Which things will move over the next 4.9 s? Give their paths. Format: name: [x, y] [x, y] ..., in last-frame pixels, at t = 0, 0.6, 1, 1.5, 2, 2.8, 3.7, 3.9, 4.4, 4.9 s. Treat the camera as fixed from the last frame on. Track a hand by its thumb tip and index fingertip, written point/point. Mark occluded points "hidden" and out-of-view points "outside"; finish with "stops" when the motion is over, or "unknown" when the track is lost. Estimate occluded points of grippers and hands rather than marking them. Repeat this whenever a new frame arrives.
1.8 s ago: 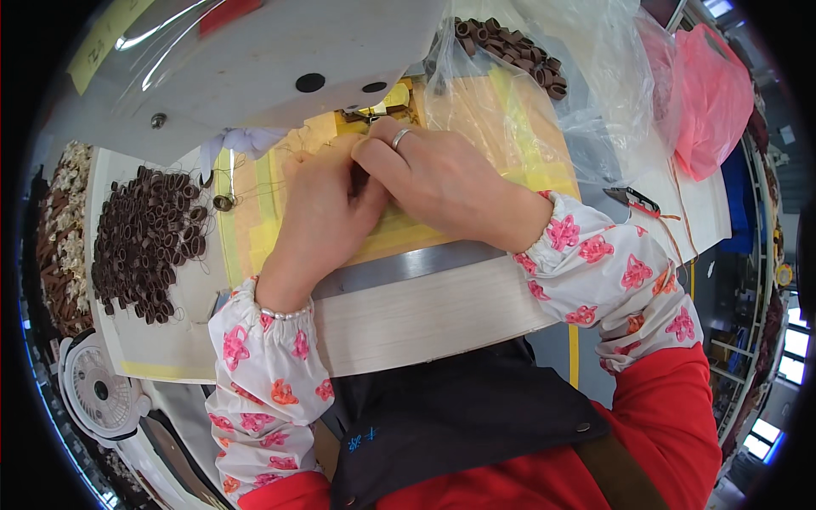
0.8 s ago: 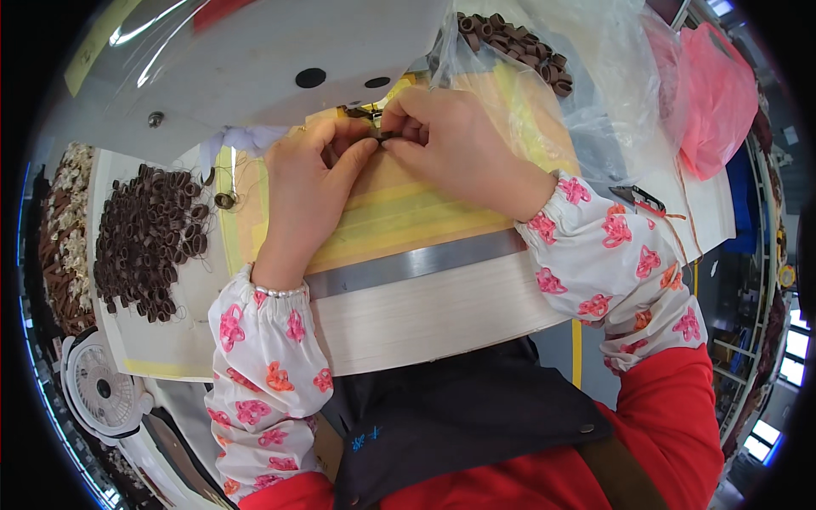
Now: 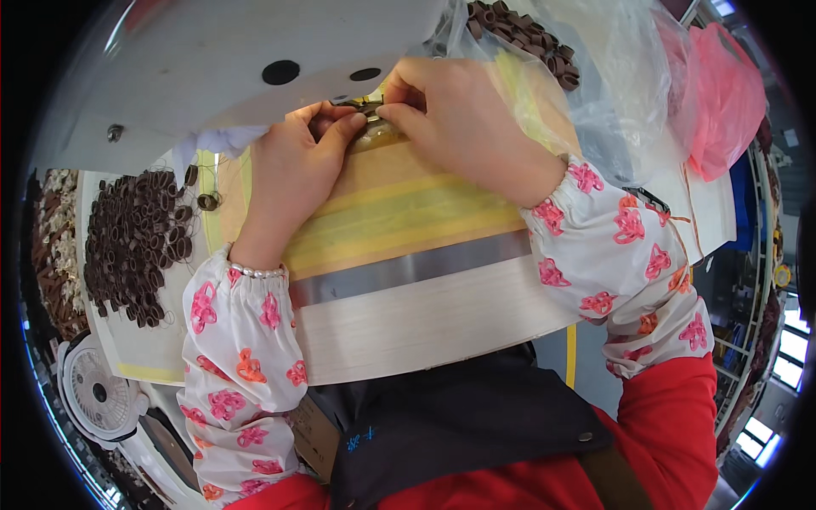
brown fabric loop: [369, 111] [369, 107] [368, 108] [369, 120] [371, 134] [358, 121] [371, 109] [374, 108] [375, 106] [367, 110]
left hand: [359, 118]/[346, 121] [356, 119]/[344, 120] [357, 117]/[341, 119] [359, 169]/[371, 155] [355, 141]/[360, 126] [356, 132]/[341, 126] [361, 115]/[347, 128] [361, 118]/[346, 132] [358, 117]/[344, 125] [347, 117]/[331, 128]
right hand: [395, 107]/[403, 105] [391, 104]/[407, 100] [388, 107]/[407, 104] [381, 141]/[389, 134] [389, 139]/[393, 132] [374, 124]/[386, 115] [392, 109]/[399, 100] [394, 109]/[405, 102] [395, 109]/[404, 104] [385, 104]/[402, 93]

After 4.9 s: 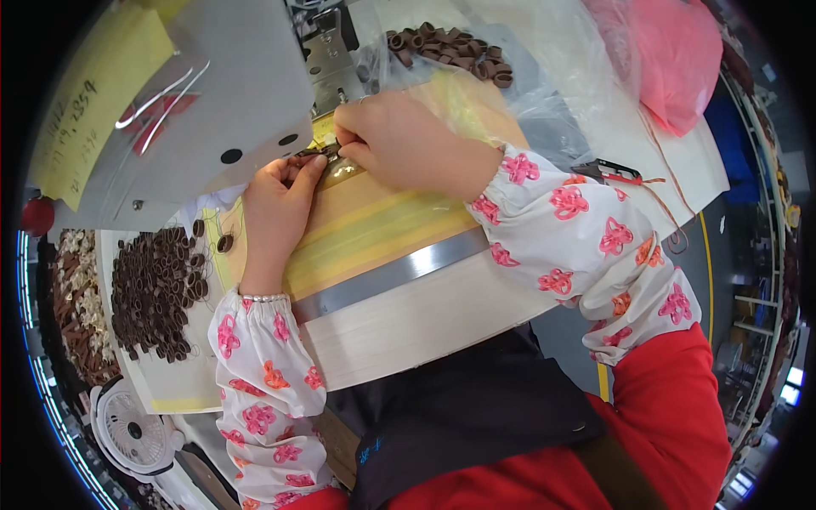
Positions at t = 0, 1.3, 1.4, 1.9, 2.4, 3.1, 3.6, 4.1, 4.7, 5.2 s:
brown fabric loop: [330, 152] [251, 211] [245, 216] [245, 216] [245, 216] [245, 216] [245, 216] [245, 216] [245, 216] hidden
brown fabric loop: hidden hidden [362, 166] [353, 174] [344, 182] [343, 173] [337, 152] stops
left hand: [321, 159]/[312, 170] [319, 176]/[308, 163] [320, 177]/[314, 167] [340, 183]/[338, 181] [352, 198]/[340, 175] [338, 182]/[329, 178] [329, 160]/[323, 162] [329, 156]/[322, 162] [326, 156]/[315, 164] [316, 156]/[310, 162]
right hand: [347, 143]/[359, 130] [361, 167]/[351, 158] [359, 172]/[355, 159] [349, 180]/[334, 153] [345, 177]/[343, 159] [354, 177]/[352, 158] [355, 143]/[355, 141] [354, 140]/[358, 140] [353, 144]/[363, 137] [346, 147]/[362, 134]

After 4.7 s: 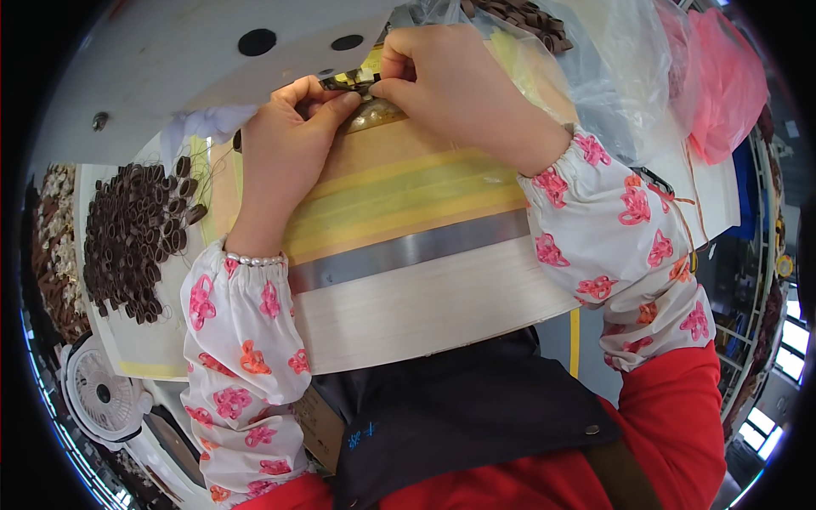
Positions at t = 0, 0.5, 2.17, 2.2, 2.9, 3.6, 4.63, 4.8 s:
brown fabric loop: [363, 88] [358, 89] [364, 94] [364, 93] [364, 92] [364, 91] [269, 140] [255, 149]
left hand: [349, 96]/[333, 105] [337, 94]/[327, 101] [352, 104]/[345, 107] [352, 102]/[345, 106] [352, 97]/[343, 107] [349, 98]/[339, 108] [319, 137]/[311, 95] [335, 114]/[321, 99]
right hand: [387, 87]/[400, 82] [376, 89]/[398, 78] [388, 92]/[396, 87] [389, 91]/[397, 88] [383, 87]/[397, 81] [378, 87]/[394, 80] [540, 11]/outside [457, 45]/[462, 23]

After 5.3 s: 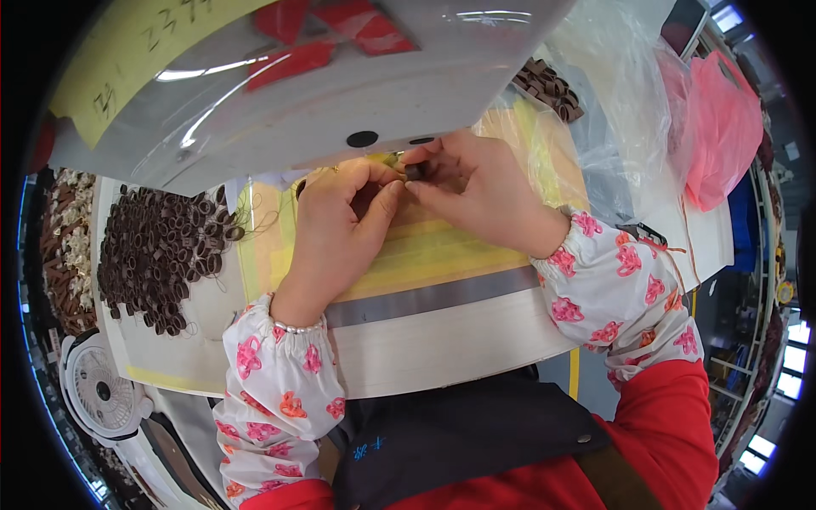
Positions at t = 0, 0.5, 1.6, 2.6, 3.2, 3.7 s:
brown fabric loop: [413, 171] [422, 170] [408, 159] [396, 148] [400, 145] hidden
left hand: [394, 187]/[389, 184] [389, 180]/[387, 182] [394, 164]/[383, 160] [382, 154]/[368, 156] [389, 153]/[373, 156] [391, 218]/[409, 206]
right hand: [418, 185]/[415, 164] [425, 175]/[409, 160] [427, 158]/[423, 147] [419, 147]/[434, 147] [420, 146]/[435, 147] [409, 184]/[412, 182]

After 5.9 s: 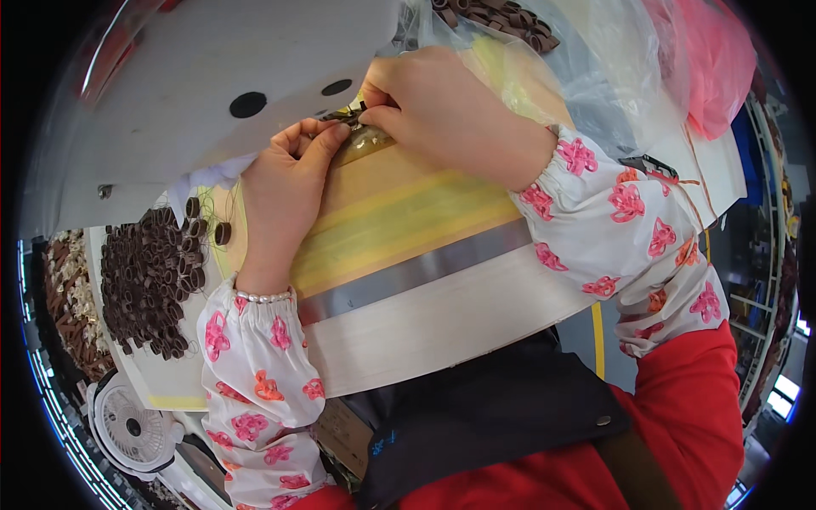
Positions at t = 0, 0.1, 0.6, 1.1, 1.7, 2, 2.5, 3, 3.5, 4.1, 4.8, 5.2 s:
brown fabric loop: [353, 119] [359, 117] [358, 116] [255, 193] stops
brown fabric loop: hidden hidden hidden hidden [528, 34] [370, 130] [362, 142] [370, 140] [366, 138] [362, 136] [357, 115] [357, 116]
left hand: [344, 127]/[335, 137] [346, 125]/[337, 135] [345, 125]/[334, 137] [245, 210]/[239, 228] [345, 133]/[320, 126] [338, 146]/[325, 133] [367, 163]/[352, 152] [362, 165]/[360, 149] [369, 158]/[361, 163] [356, 150]/[344, 146] [348, 123]/[336, 127] [347, 123]/[330, 132]
right hand: [376, 113]/[387, 100] [374, 111]/[387, 99] [376, 108]/[394, 98] [552, 28]/[550, 16] [526, 47]/[520, 30] [383, 133]/[360, 124] [379, 144]/[362, 128] [377, 146]/[376, 131] [375, 174]/[360, 156] [378, 136]/[378, 118] [375, 108]/[377, 100] [380, 111]/[391, 105]

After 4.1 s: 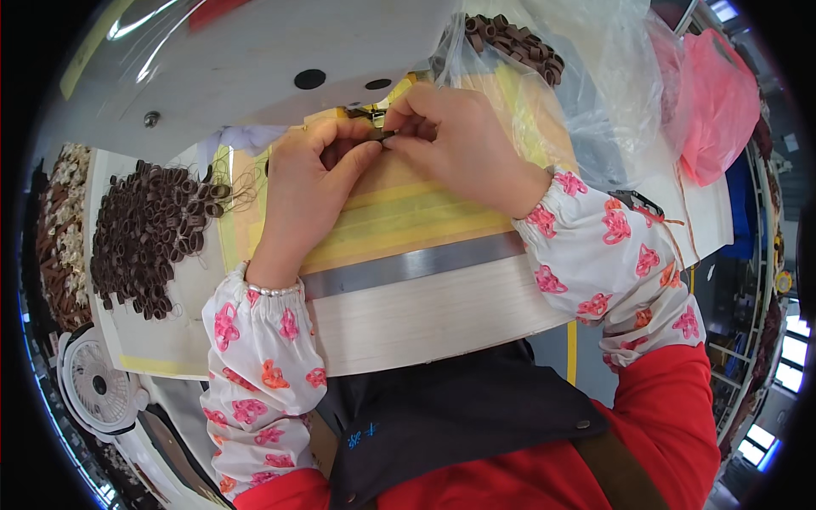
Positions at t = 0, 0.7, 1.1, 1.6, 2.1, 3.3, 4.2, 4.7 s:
brown fabric loop: [381, 135] [380, 115] [380, 116] [379, 116] [375, 115] [378, 148] [383, 118] [377, 118]
left hand: [374, 147]/[363, 142] [370, 121]/[357, 123] [370, 121]/[352, 127] [368, 122]/[352, 127] [353, 121]/[343, 129] [370, 153]/[364, 143] [371, 121]/[359, 134] [363, 122]/[353, 132]
right hand: [396, 138]/[399, 122] [398, 112]/[401, 105] [402, 115]/[412, 111] [401, 115]/[409, 112] [395, 116]/[410, 110] [379, 141]/[396, 131] [405, 114]/[416, 113] [398, 118]/[410, 111]

